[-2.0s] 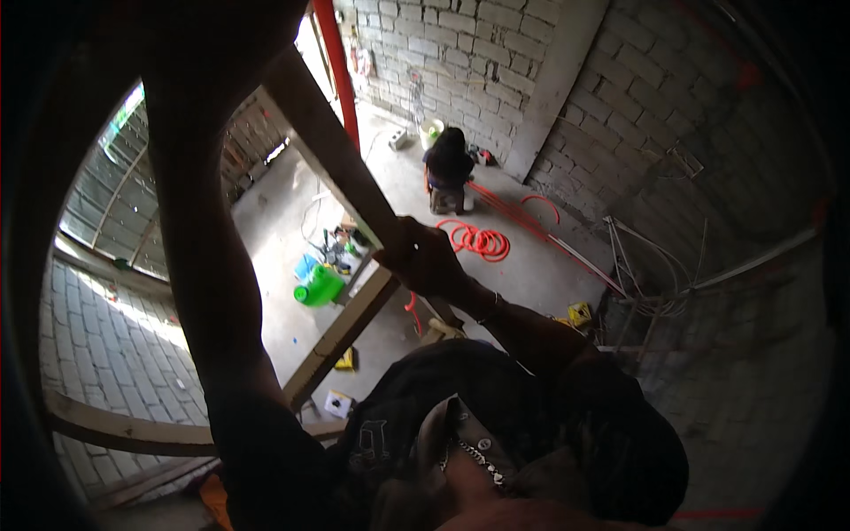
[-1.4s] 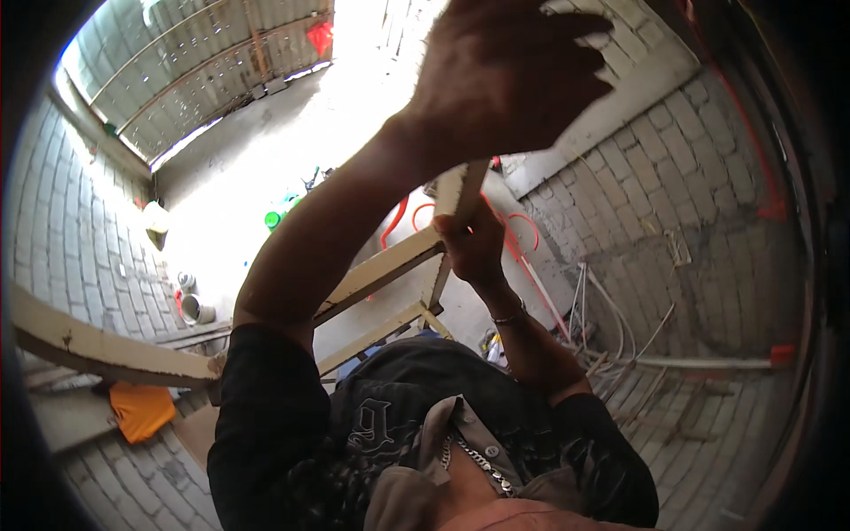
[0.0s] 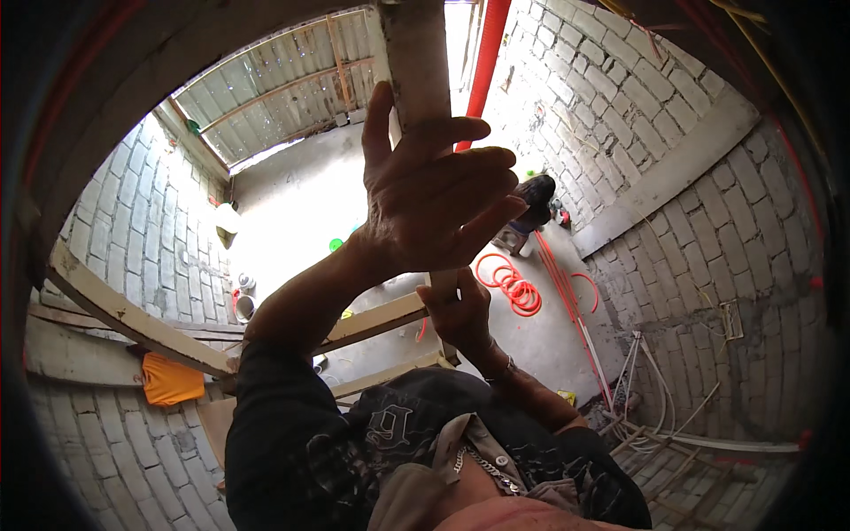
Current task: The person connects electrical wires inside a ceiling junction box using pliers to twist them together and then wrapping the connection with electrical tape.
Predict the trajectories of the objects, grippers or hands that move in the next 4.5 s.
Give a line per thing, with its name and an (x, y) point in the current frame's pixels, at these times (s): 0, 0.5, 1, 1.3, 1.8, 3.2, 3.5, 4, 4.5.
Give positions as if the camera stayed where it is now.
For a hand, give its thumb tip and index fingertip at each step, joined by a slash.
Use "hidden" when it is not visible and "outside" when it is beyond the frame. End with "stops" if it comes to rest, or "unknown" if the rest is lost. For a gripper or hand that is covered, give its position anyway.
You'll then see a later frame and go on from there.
pliers with pale handles: hidden hidden hidden hidden hidden (556, 326) (550, 319) (553, 304) (643, 324)
left hand: (514, 200)/(496, 185) (508, 182)/(499, 179) (502, 191)/(495, 185) (521, 195)/(516, 190) (528, 199)/(518, 198) (536, 350)/(538, 331) (541, 338)/(541, 325) (534, 333)/(544, 318) (591, 202)/(622, 140)
right hand: (420, 293)/(443, 261) (430, 286)/(448, 258) (460, 405)/(457, 398) (453, 391)/(449, 391) (465, 403)/(468, 405) (491, 372)/(508, 348) (564, 410)/(554, 383) (499, 341)/(500, 335) (564, 388)/(560, 371)

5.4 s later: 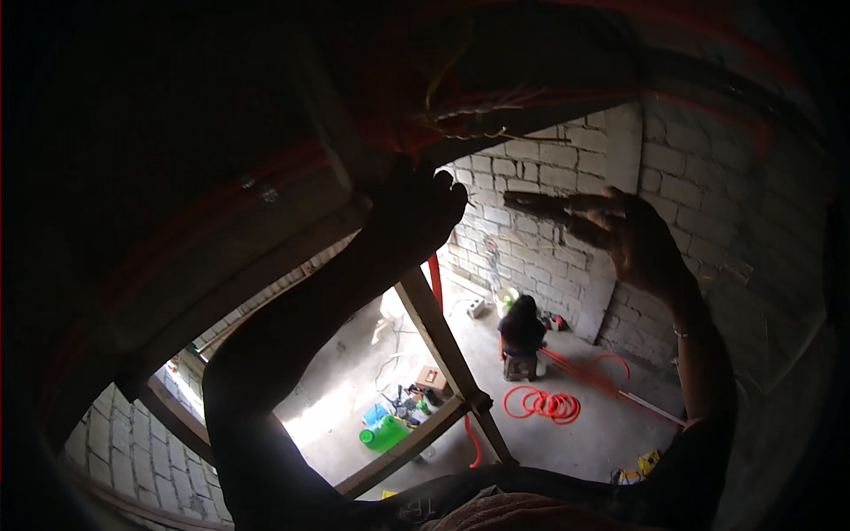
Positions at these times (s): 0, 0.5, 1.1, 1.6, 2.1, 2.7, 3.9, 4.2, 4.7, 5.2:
pliers with pale handles: (558, 211) (576, 230) (563, 196) (533, 189) (535, 187) (532, 188) (532, 206) (530, 217) (522, 244) (543, 208)
bunch of wires with stripped ends: (471, 202) (475, 191) (480, 178) (474, 179) (475, 179) (470, 180) (468, 189) (471, 193) (475, 194) (477, 168)
left hand: (453, 205)/(461, 194) (411, 165)/(412, 158) (471, 178)/(475, 169) (459, 183)/(464, 174) (460, 185)/(464, 176) (459, 182)/(461, 176) (454, 189)/(455, 188) (444, 189)/(443, 193) (453, 188)/(454, 188) (461, 170)/(462, 168)
right hand: (621, 231)/(590, 220) (610, 245)/(583, 241) (600, 224)/(572, 211) (591, 219)/(583, 189) (587, 215)/(580, 189) (585, 212)/(581, 193) (574, 231)/(548, 200) (566, 246)/(544, 216) (560, 256)/(536, 295) (572, 264)/(562, 236)

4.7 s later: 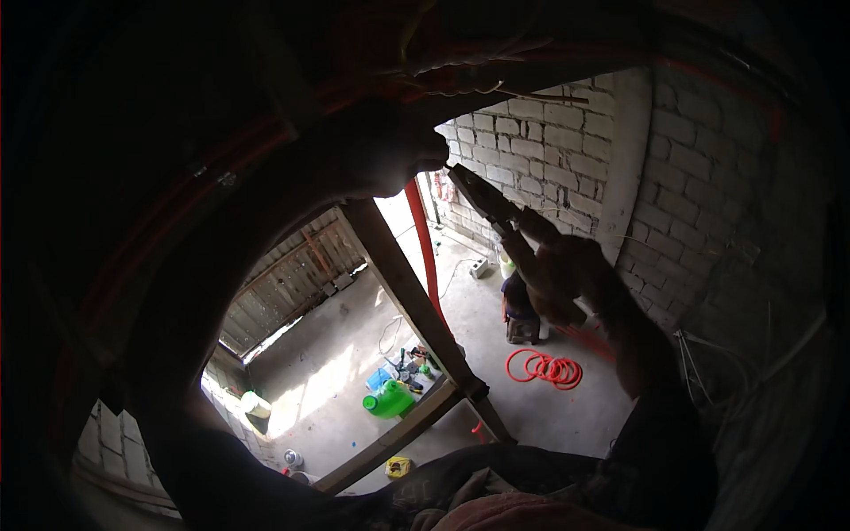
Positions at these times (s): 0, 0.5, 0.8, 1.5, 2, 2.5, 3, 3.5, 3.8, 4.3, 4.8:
pliers with pale handles: (507, 223) (533, 180) (552, 137) (518, 134) (526, 137) (528, 158) (511, 211) (550, 179) (551, 135) (520, 129) (522, 134)
bunch of wires with stripped ends: (448, 166) (450, 134) (460, 129) (442, 134) (450, 137) (450, 147) (445, 165) (454, 138) (456, 132) (448, 131) (448, 136)
left hand: (419, 161)/(421, 160) (429, 137)/(432, 135) (444, 135)/(444, 132) (438, 138)/(434, 138) (435, 139)/(433, 139) (424, 151)/(430, 147) (403, 162)/(415, 156) (436, 145)/(430, 144) (435, 137)/(438, 133) (424, 141)/(435, 137) (420, 146)/(429, 148)
right hand: (553, 239)/(525, 282) (568, 246)/(556, 214) (610, 175)/(566, 160) (594, 157)/(575, 123) (589, 154)/(574, 123) (584, 183)/(552, 165) (565, 250)/(548, 274) (589, 228)/(561, 199) (613, 163)/(577, 136) (585, 148)/(568, 109) (585, 145)/(570, 115)

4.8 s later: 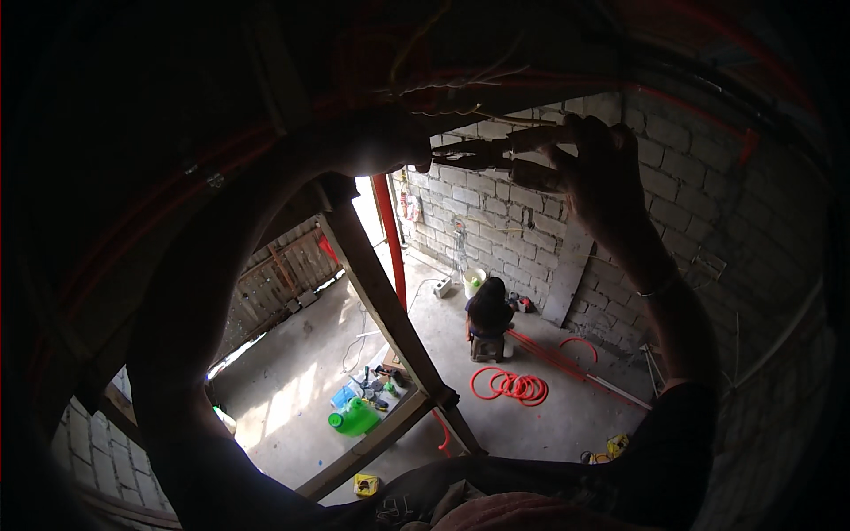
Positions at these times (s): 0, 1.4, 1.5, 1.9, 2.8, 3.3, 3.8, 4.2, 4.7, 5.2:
pliers with pale handles: (505, 155) (504, 169) (504, 168) (501, 174) (502, 236) (535, 163) (522, 155) (507, 158) stops
bunch of wires with stripped ends: (437, 154) (438, 160) (439, 159) (434, 158) (440, 171) (453, 152) (448, 154) stops
left hand: (410, 161)/(418, 164) (418, 162)/(420, 162) (424, 161)/(424, 164) (417, 164)/(417, 166) (416, 177)/(423, 169) (428, 153)/(428, 156) (429, 155)/(436, 150) (421, 156)/(430, 151) (429, 160)/(427, 162) (427, 157)/(426, 160)
right hand: (563, 167)/(550, 139) (557, 195)/(559, 184) (556, 194)/(558, 181) (550, 203)/(546, 181) (540, 282)/(524, 292) (582, 195)/(559, 162) (576, 181)/(547, 157) (568, 185)/(541, 158) (561, 186)/(547, 155) (557, 188)/(549, 155)

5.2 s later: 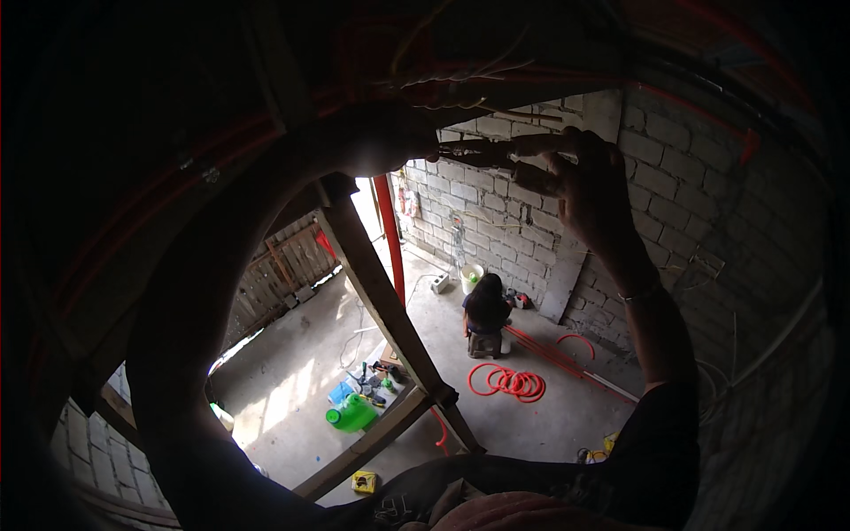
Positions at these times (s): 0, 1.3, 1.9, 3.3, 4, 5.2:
pliers with pale handles: (510, 157) (515, 249) (530, 176) (509, 161) (507, 162) (504, 155)
left hand: (427, 151)/(426, 154) (425, 162)/(429, 155) (428, 153)/(429, 146) (427, 153)/(425, 150) (412, 164)/(432, 163) (416, 160)/(421, 166)
right hand: (559, 185)/(551, 150) (546, 289)/(523, 306) (569, 215)/(538, 193) (558, 188)/(554, 161) (548, 186)/(545, 153) (564, 168)/(553, 135)

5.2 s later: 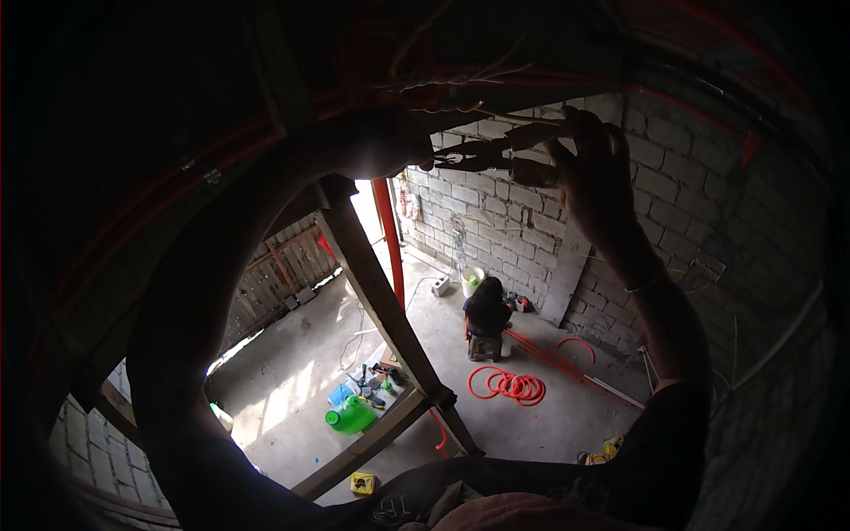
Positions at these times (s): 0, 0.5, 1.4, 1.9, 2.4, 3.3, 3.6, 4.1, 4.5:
pliers with pale handles: (505, 154) (510, 162) (485, 242) (541, 178) (513, 172) (504, 170) (505, 170) (504, 163) (503, 158)
left hand: (417, 158)/(422, 164) (414, 160)/(423, 162) (422, 170)/(424, 164) (422, 152)/(430, 142) (424, 157)/(433, 150) (420, 158)/(426, 154) (430, 156)/(431, 156) stops
right hand: (565, 167)/(554, 133) (567, 184)/(562, 161) (505, 277)/(491, 306) (556, 216)/(544, 190) (553, 200)/(526, 178) (547, 195)/(527, 177) (547, 196)/(529, 176) (540, 189)/(527, 166) (550, 183)/(541, 155)

